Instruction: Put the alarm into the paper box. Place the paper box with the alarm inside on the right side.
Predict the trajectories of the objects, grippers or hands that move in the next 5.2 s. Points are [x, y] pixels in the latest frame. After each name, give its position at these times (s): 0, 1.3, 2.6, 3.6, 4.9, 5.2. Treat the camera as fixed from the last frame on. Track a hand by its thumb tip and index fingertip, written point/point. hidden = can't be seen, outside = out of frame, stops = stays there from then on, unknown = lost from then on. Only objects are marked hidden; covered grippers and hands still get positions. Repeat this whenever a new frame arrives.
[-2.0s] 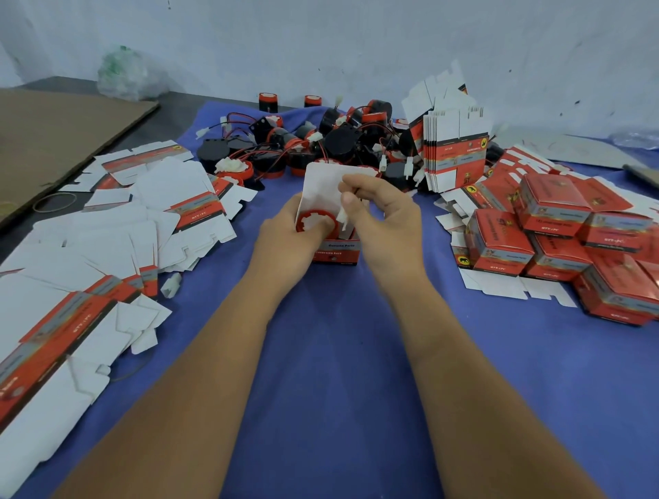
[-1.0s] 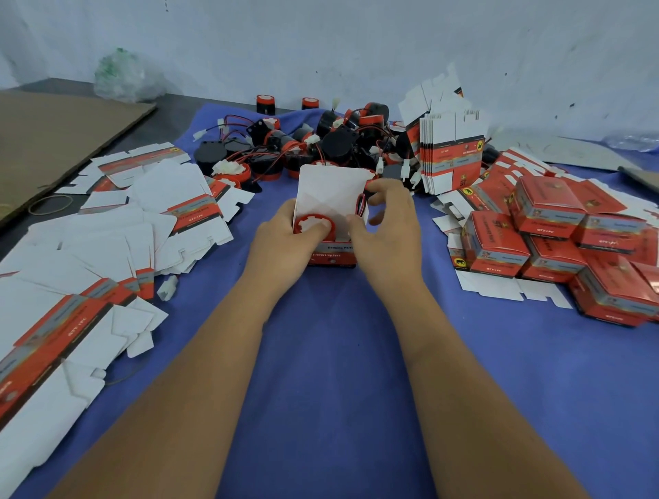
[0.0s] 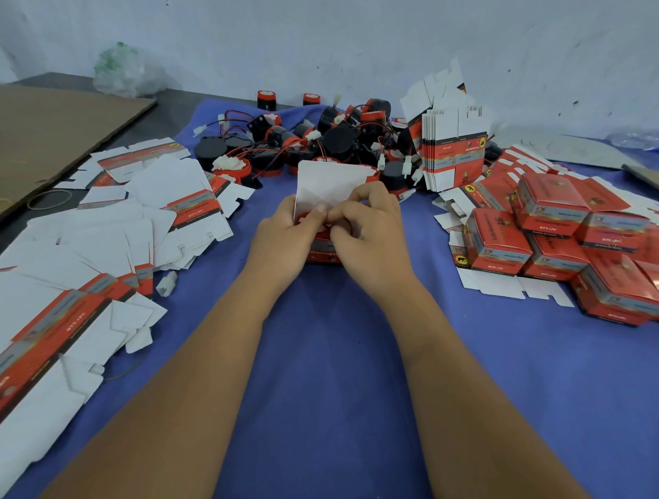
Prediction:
red paper box: [325, 239] [330, 236] [330, 231] [335, 229] [490, 179] [509, 196]
left hand: [322, 205]/[324, 201] [304, 220]/[315, 209] [314, 219]/[328, 202] [319, 234]/[326, 213] [269, 217]/[282, 196] [237, 238]/[219, 184]
right hand: [339, 224]/[326, 224] [358, 218]/[342, 214] [343, 218]/[339, 196] [367, 234]/[343, 219] [473, 192]/[495, 177] [467, 208]/[495, 171]

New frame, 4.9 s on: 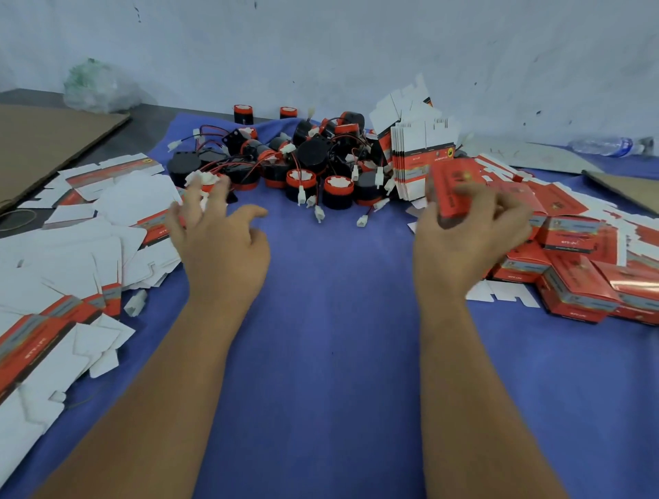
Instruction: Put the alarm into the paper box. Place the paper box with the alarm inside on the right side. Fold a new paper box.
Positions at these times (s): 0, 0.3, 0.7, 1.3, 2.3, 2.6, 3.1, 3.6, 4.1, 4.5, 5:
red paper box: [455, 188] [473, 205] [478, 214] stops
red paper box: [147, 214] [149, 211] [236, 180] [324, 207] [308, 196] [286, 197] [301, 196] [320, 205] [305, 204] [332, 221] [307, 217]
left hand: [242, 232]/[256, 210] [211, 253]/[191, 200] [255, 202]/[266, 175] [277, 228]/[250, 187] [246, 206]/[261, 188] [242, 200]/[253, 175] [277, 200]/[291, 162] [327, 241]/[285, 157] [319, 227]/[289, 157] [338, 269]/[324, 173] [305, 194]/[293, 174]
right hand: [438, 202]/[458, 187] [433, 217]/[457, 181] [316, 225]/[309, 215] [359, 222]/[360, 205] [304, 238]/[366, 190] [307, 236]/[307, 241] [344, 215]/[337, 227] [357, 216]/[352, 224] [334, 222]/[334, 233] [380, 206]/[376, 214] [325, 199]/[335, 178]

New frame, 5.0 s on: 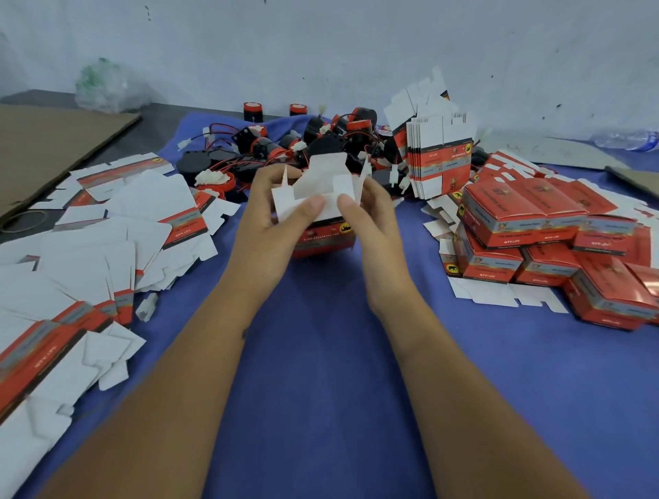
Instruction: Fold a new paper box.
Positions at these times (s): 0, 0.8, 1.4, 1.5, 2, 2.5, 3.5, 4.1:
red paper box: [322, 218] [329, 232] [334, 232] [335, 231] [326, 240] [328, 237] [297, 196] [289, 194]
left hand: [319, 193]/[306, 172] [318, 208]/[301, 201] [302, 207]/[314, 175] [299, 206]/[313, 176] [300, 212]/[320, 214] [305, 217]/[329, 194] [294, 197]/[281, 189] [284, 194]/[268, 191]
right hand: [340, 199]/[349, 176] [347, 223]/[342, 206] [342, 212]/[334, 190] [362, 194]/[343, 186] [342, 221]/[328, 209] [339, 232]/[333, 197] [348, 208]/[366, 182] [360, 231]/[380, 223]

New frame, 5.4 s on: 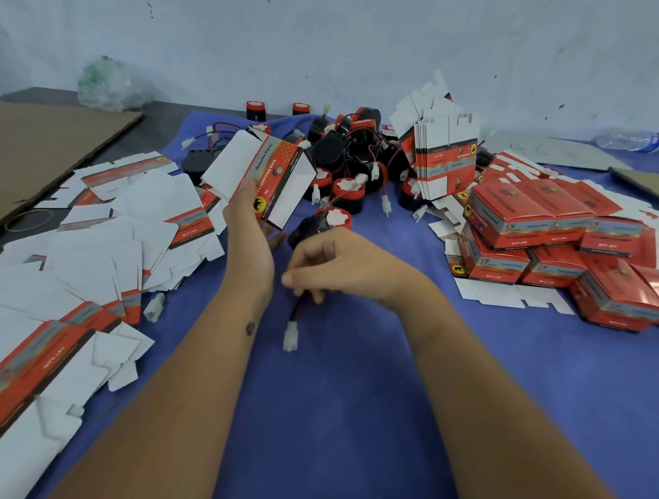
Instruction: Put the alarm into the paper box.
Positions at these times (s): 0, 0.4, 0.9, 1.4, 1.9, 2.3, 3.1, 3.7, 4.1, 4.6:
red paper box: [268, 180] [276, 181] [275, 182] [337, 204] [306, 217] [313, 224] [320, 231] [323, 239] [328, 242] [328, 247]
red and black alarm: [308, 231] [320, 234] [314, 211] [452, 156] [326, 212] [311, 217] [308, 220] [306, 226] [308, 230] [311, 232]
red and black alarm: [336, 219] hidden hidden hidden [273, 200] stops
left hand: [250, 181]/[261, 182] [257, 183]/[269, 187] [250, 181]/[282, 183] [333, 204]/[335, 203] [322, 253]/[302, 209] [321, 251]/[303, 206] [319, 250]/[301, 208] [314, 221]/[309, 199] [312, 220]/[309, 203] [312, 226]/[313, 206]
right hand: [284, 279]/[291, 289] [311, 239]/[324, 207] [310, 235]/[320, 184] [420, 168]/[478, 145] [310, 233]/[330, 189] [316, 232]/[318, 206] [380, 197]/[379, 196] [345, 217]/[342, 218] [371, 179]/[333, 194] [348, 215]/[343, 187]

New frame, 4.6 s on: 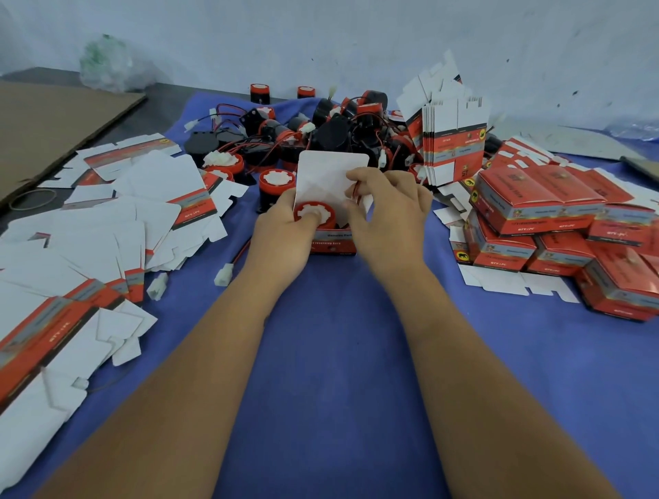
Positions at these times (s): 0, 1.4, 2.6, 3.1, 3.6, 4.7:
red paper box: [332, 231] [327, 230] [324, 227] [328, 222] [327, 227] [347, 206]
left hand: [316, 210]/[317, 190] [318, 206]/[314, 192] [293, 199]/[307, 191] [318, 223]/[311, 186] [314, 208]/[322, 184] [320, 221]/[328, 207]
right hand: [352, 198]/[347, 170] [343, 213]/[335, 210] [348, 212]/[338, 204] [335, 220]/[336, 195] [336, 205]/[334, 194] [334, 228]/[344, 220]

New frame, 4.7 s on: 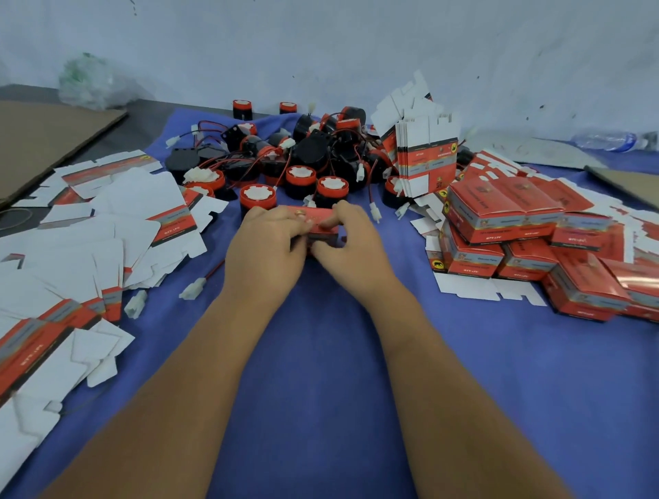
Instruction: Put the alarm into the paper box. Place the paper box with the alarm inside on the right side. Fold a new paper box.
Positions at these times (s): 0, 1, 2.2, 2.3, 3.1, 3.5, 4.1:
red paper box: [314, 224] [412, 232] stops
red paper box: [165, 216] [195, 216] [381, 174] [380, 175] [280, 197] [312, 207] [313, 219]
flat red and white box blank: hidden hidden [283, 201] [252, 188] [37, 257] stops
left hand: [299, 235]/[307, 221] [268, 231]/[267, 192] [329, 251]/[339, 239] [313, 242]/[315, 229] [250, 205]/[229, 169] [302, 197]/[264, 144] [314, 207]/[304, 177]
right hand: [312, 242]/[322, 233] [307, 244]/[307, 216] [389, 206]/[392, 201] [389, 207]/[392, 201] [306, 229]/[306, 197] [344, 200]/[331, 193] [327, 190]/[332, 173]

